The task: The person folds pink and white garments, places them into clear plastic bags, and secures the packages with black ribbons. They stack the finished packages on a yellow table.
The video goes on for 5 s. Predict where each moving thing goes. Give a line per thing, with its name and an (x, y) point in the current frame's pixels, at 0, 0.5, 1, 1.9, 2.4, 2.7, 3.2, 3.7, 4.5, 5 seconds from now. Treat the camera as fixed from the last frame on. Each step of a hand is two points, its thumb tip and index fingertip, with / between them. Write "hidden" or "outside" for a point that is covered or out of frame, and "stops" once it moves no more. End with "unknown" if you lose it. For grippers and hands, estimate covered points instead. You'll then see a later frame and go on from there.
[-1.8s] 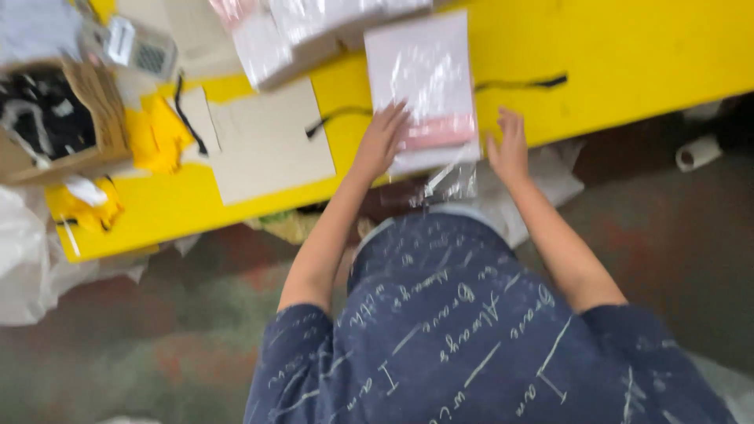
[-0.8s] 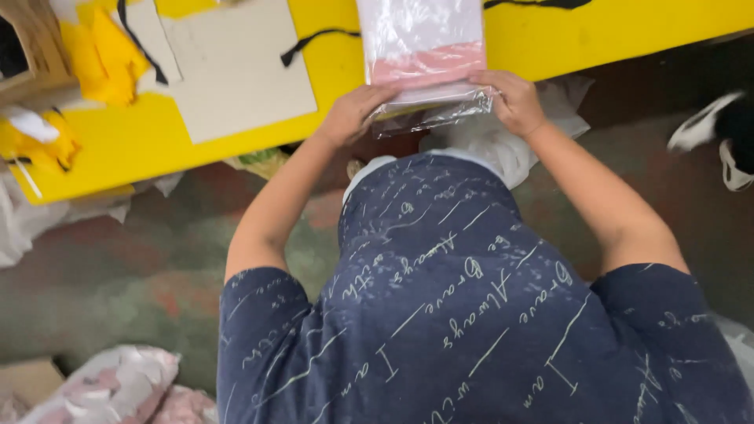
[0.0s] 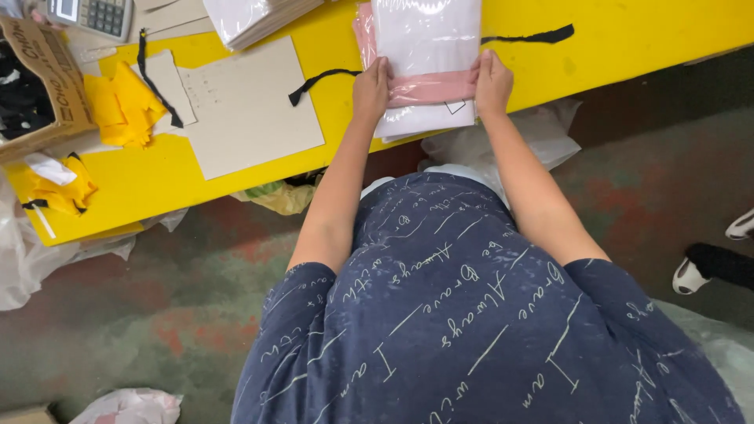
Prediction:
pink and white shirt in clear bag: (429, 47) (427, 30) (425, 20) (433, 1) (420, 17) outside (421, 48) (413, 53) (405, 50) (415, 20)
stack of bagged pink and white shirts: (425, 117) (425, 117) (425, 117) (425, 117) (425, 117) (425, 117) (425, 117) (411, 51) (419, 34) outside
left hand: (382, 59)/(391, 78) (386, 53)/(383, 63) (370, 42)/(362, 50) (441, 75)/(425, 11) (378, 28)/(361, 7) (375, 22)/(372, 4) (357, 60)/(351, 42) (384, 54)/(359, 66) (382, 49)/(367, 61) (398, 57)/(357, 5)
right hand: (488, 50)/(475, 72) (479, 46)/(479, 71) (476, 44)/(477, 70) (445, 56)/(452, 22) (465, 33)/(477, 23) (489, 12)/outside (470, 46)/(488, 34) (451, 27)/(453, 35) (436, 16)/(442, 25) (425, 53)/(480, 5)

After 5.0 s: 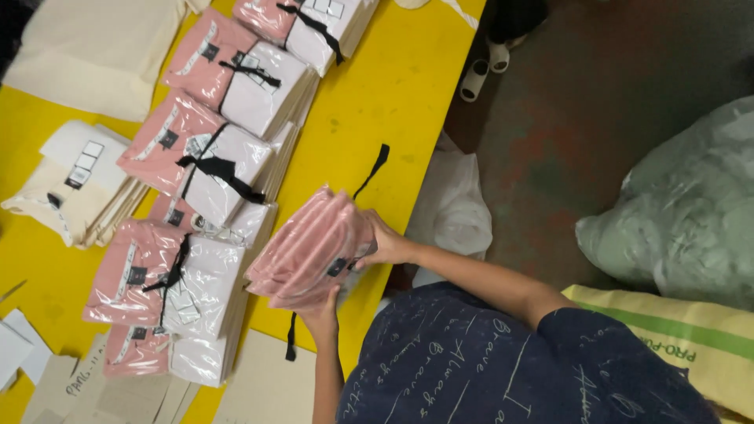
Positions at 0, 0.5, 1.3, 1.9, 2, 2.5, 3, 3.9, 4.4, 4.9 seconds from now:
pink and white shirt in clear bag: (330, 259) (351, 275) (328, 249) (329, 259) (325, 258) (317, 250) (315, 249) (317, 241) (341, 243) (344, 252)
stack of bagged pink and white shirts: (312, 250) (336, 272) (326, 262) (328, 265) (321, 260) (306, 242) (303, 238) (310, 243) (313, 251) (314, 257)
left hand: (343, 285)/(292, 286) (345, 288)/(320, 290) (339, 274)/(299, 282) (287, 274)/(307, 282) (291, 264)/(310, 283) (285, 272)/(298, 284) (289, 272)/(300, 287) (288, 259)/(298, 268) (335, 276)/(300, 284) (340, 273)/(307, 275)
right hand: (354, 269)/(352, 214) (364, 269)/(358, 235) (332, 250)/(346, 213) (318, 233)/(341, 219) (315, 236)/(336, 223) (314, 225)/(333, 223) (316, 222)/(335, 222) (319, 210)/(332, 208) (359, 229)/(348, 211) (353, 245)/(339, 220)

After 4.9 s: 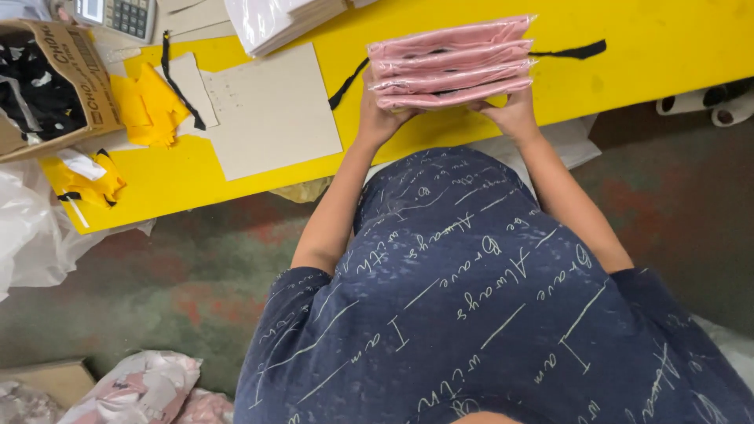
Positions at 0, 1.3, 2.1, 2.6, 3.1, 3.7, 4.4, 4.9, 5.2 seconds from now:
pink and white shirt in clear bag: (452, 94) (429, 60) (430, 58) (450, 83) (447, 81) (463, 85) (454, 82) stops
stack of bagged pink and white shirts: (450, 66) (430, 64) (431, 61) (449, 55) (445, 53) (463, 88) (452, 86) stops
long black ribbon: (554, 54) (554, 54) (554, 54) (554, 54) (554, 54) (554, 54) (530, 82) (518, 88) (524, 70)
left hand: (424, 105)/(402, 70) (400, 38)/(373, 57) (404, 28)/(375, 51) (427, 99)/(395, 59) (408, 93)/(386, 63) (439, 90)/(417, 61) (364, 92)/(362, 97) (348, 92)/(347, 102) (328, 89)/(324, 99)
right hand: (469, 98)/(491, 63) (445, 16)/(475, 16) (454, 10)/(474, 18) (458, 87)/(478, 41) (458, 88)/(473, 54) (477, 70)/(504, 67) (523, 79)/(525, 78) (519, 80)/(518, 83) (520, 57)/(523, 61)

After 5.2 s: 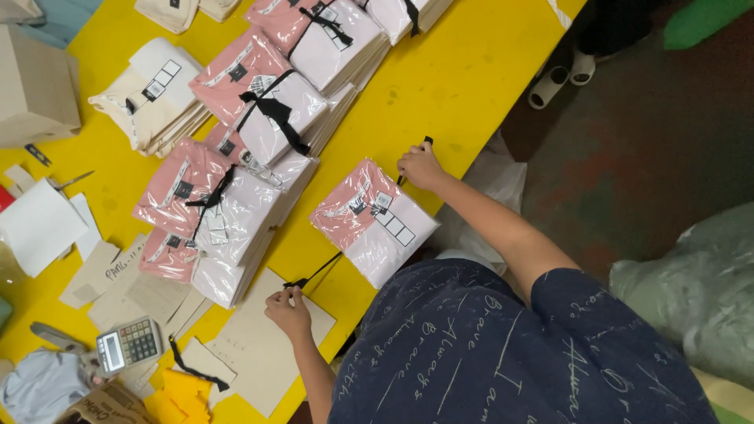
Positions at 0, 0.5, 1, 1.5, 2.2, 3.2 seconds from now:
long black ribbon: (401, 179) (329, 250) (393, 172) (385, 171) (308, 268) (317, 256)
left hand: (295, 288)/(297, 296) (314, 243)/(320, 241) (328, 273)/(319, 273) (292, 281)/(295, 286) (255, 310)/(267, 316) (228, 310)/(243, 309)
right hand: (398, 170)/(402, 170) (364, 186)/(384, 184) (393, 158)/(389, 161) (389, 158)/(384, 159) (417, 146)/(411, 151) (420, 140)/(415, 140)

